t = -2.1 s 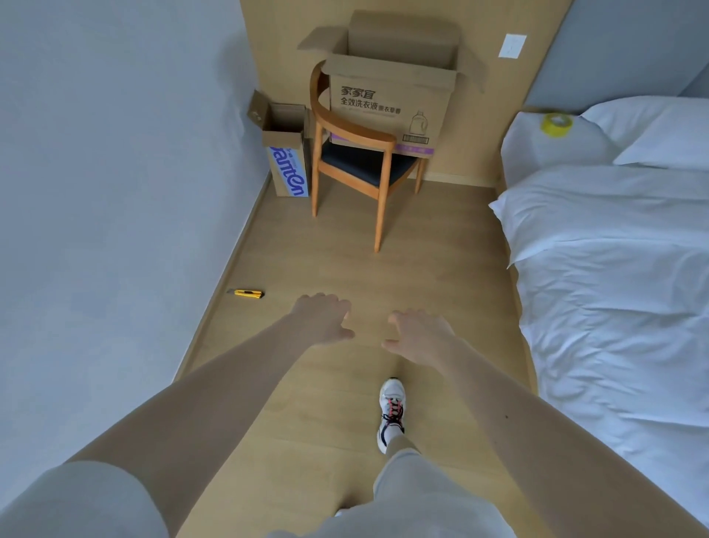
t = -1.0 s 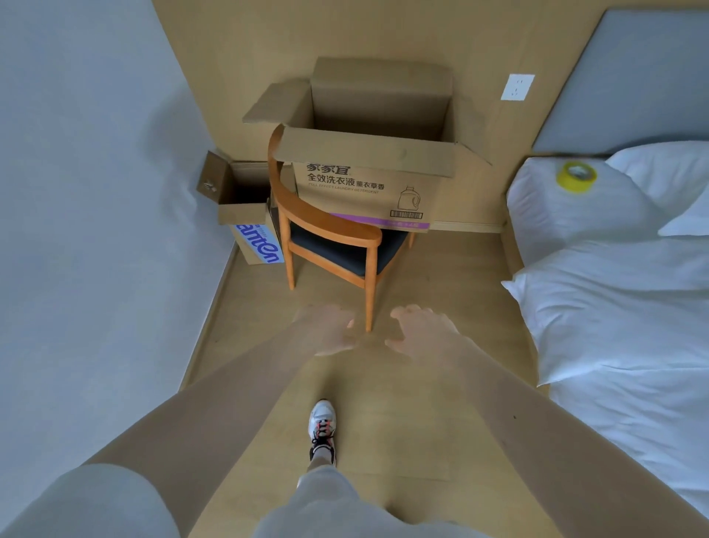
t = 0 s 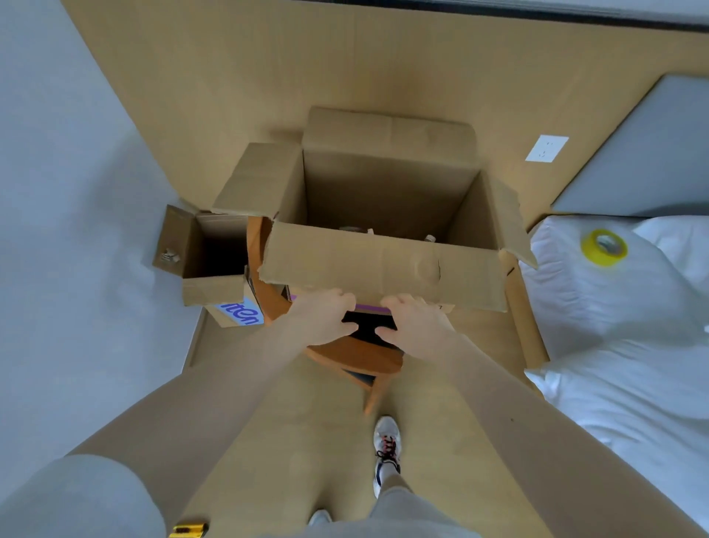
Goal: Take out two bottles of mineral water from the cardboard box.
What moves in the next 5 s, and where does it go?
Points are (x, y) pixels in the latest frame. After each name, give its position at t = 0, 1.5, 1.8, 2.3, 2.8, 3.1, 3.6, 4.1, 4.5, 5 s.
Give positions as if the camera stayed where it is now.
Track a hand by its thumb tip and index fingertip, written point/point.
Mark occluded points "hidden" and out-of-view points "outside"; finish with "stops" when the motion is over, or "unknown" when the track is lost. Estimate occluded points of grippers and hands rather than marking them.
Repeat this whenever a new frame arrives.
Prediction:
green-label water bottle with white cap: hidden (413, 283) (413, 283) (413, 283) (413, 283) (416, 284) (415, 283) (393, 254) stops
left hand: (357, 318)/(351, 303) (365, 199)/(360, 192) (362, 221)/(356, 210) (359, 241)/(360, 227) (346, 259)/(355, 246) (343, 260)/(351, 249) (343, 261)/(353, 250) (348, 253)/(355, 243) (350, 256)/(356, 244) (352, 258)/(356, 245)
right hand: (376, 325)/(382, 302) (388, 211)/(397, 201) (395, 227)/(402, 218) (399, 254)/(406, 242) (410, 279)/(400, 268) (411, 278)/(398, 271) (413, 279)/(395, 270) (397, 259)/(382, 252) (387, 253)/(404, 246) (378, 261)/(406, 244)

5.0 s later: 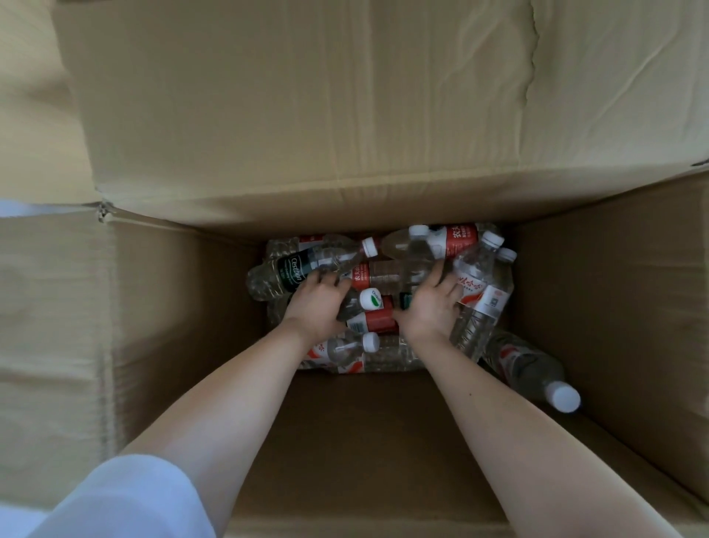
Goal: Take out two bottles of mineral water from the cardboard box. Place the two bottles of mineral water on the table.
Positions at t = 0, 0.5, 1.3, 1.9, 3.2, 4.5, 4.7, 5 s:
green-label water bottle with white cap: (320, 305) (322, 309) (338, 359) hidden hidden outside outside hidden
green-label water bottle with white cap: (415, 295) (411, 288) (447, 334) hidden hidden outside outside outside
left hand: (344, 322)/(347, 276) (339, 327)/(343, 282) (370, 384)/(352, 289) unknown
right hand: (392, 309)/(443, 259) (393, 304)/(430, 270) (408, 374)/(476, 288) unknown

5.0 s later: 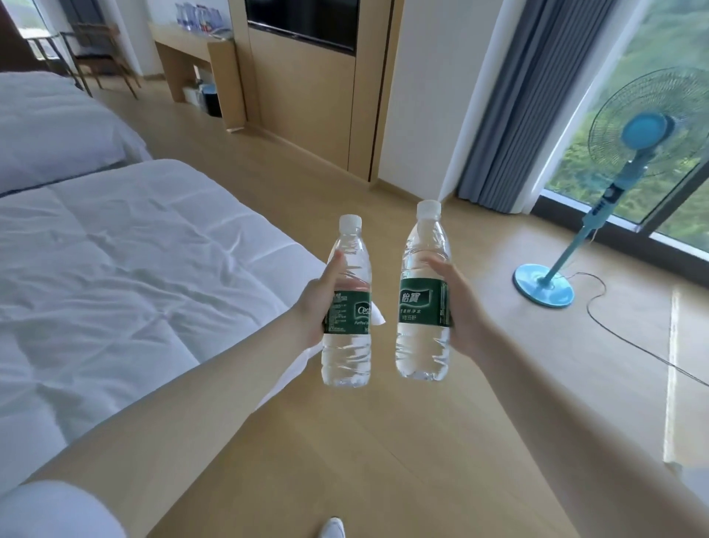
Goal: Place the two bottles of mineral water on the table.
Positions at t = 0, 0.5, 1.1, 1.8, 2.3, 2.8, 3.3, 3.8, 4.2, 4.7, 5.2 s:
green-label water bottle with white cap: (348, 305) (400, 261) (465, 212) (460, 170) (433, 142) (423, 121) (406, 115) (361, 98) (331, 93) (301, 89) (286, 78)
green-label water bottle with white cap: (424, 295) (460, 263) (515, 200) (496, 161) (469, 131) (451, 114) (427, 105) (382, 89) (351, 82) (316, 79) (300, 71)
left hand: (342, 252)/(366, 292) (398, 219)/(415, 247) (462, 175)/(473, 204) (459, 145)/(469, 166) (430, 118)/(438, 137) (419, 97)/(422, 122) (400, 93)/(403, 114) (354, 78)/(359, 97) (323, 74)/(330, 92) (292, 72)/(299, 87) (279, 59)/(283, 81)
right hand: (423, 261)/(414, 268) (456, 235)/(448, 245) (514, 180)/(507, 188) (491, 145)/(484, 153) (465, 118)/(461, 125) (449, 99)/(442, 110) (425, 90)/(419, 100) (379, 75)/(375, 84) (347, 67)/(344, 79) (311, 65)/(311, 82) (295, 57)/(292, 69)

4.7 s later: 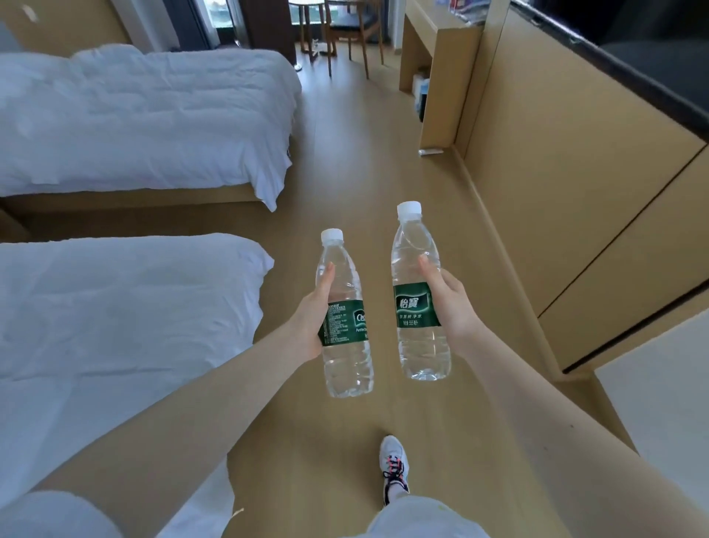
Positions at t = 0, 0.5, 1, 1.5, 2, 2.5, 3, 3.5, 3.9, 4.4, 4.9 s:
green-label water bottle with white cap: (343, 317) (362, 236) (360, 178) (328, 140) (334, 101) (367, 70) (359, 57) (337, 31) (329, 26) (329, 10) (344, 0)
green-label water bottle with white cap: (418, 297) (424, 220) (410, 167) (366, 129) (368, 95) (395, 59) (384, 48) (361, 24) (351, 12) (350, 2) outside
left hand: (338, 263)/(358, 296) (360, 185)/(370, 227) (357, 138)/(370, 169) (324, 106)/(338, 134) (331, 69)/(344, 97) (367, 46)/(376, 67) (358, 30)/(367, 58) (334, 7)/(347, 29) (327, 5)/(337, 25) outside/(334, 11) outside/(350, 1)
right hand: (416, 257)/(413, 285) (423, 182)/(409, 203) (407, 135)/(402, 149) (362, 103)/(362, 115) (365, 71)/(362, 84) (394, 34)/(389, 53) (381, 25)/(379, 43) (357, 3)/(359, 20) outside/(349, 11) outside outside

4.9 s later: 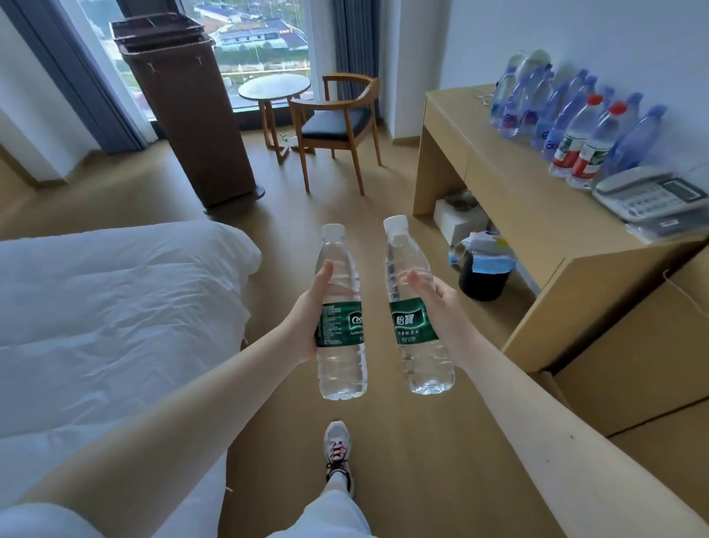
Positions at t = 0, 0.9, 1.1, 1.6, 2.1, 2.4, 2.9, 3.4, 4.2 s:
green-label water bottle with white cap: (340, 317) (367, 186) (380, 172) (431, 113) (490, 99) (517, 96) (533, 112) (538, 113) (539, 121)
green-label water bottle with white cap: (415, 312) (409, 175) (419, 163) (469, 105) (518, 105) (536, 100) (547, 120) (551, 133) (551, 133)
left hand: (337, 267)/(359, 296) (368, 155)/(377, 178) (382, 142)/(391, 165) (439, 83)/(441, 105) (505, 78)/(496, 90) (527, 86)/(520, 92) (536, 109)/(537, 108) (539, 115)/(543, 107) (514, 142)/(520, 143)
right hand: (403, 274)/(396, 280) (403, 140)/(405, 162) (415, 132)/(416, 151) (467, 77)/(468, 94) (512, 90)/(524, 94) (523, 94)/(549, 90) (535, 115)/(557, 111) (538, 127)/(560, 126) (527, 140)/(544, 148)

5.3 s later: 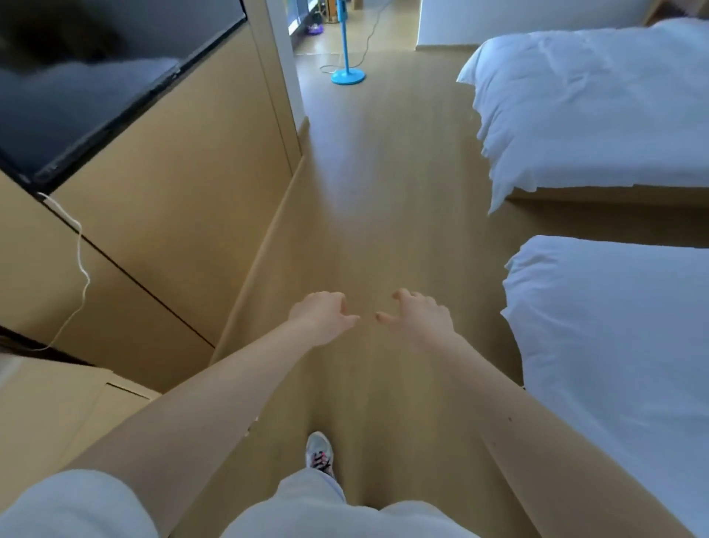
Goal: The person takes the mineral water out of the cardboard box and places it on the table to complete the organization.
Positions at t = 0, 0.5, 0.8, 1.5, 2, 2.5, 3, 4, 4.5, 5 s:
left hand: (358, 313)/(341, 309) (375, 256)/(362, 258) (358, 212)/(348, 216) (384, 154)/(375, 158) (411, 124)/(402, 128) (401, 91)/(395, 95) (384, 72)/(379, 77) (408, 38)/(402, 43) (408, 25)/(403, 28) (399, 17)/(395, 20)
right hand: (376, 310)/(396, 294) (387, 256)/(405, 252) (376, 217)/(391, 217) (399, 150)/(409, 151) (422, 123)/(430, 125) (412, 93)/(420, 96) (397, 75)/(405, 78) (416, 42)/(421, 47) (417, 30)/(423, 34) (407, 16)/(413, 20)

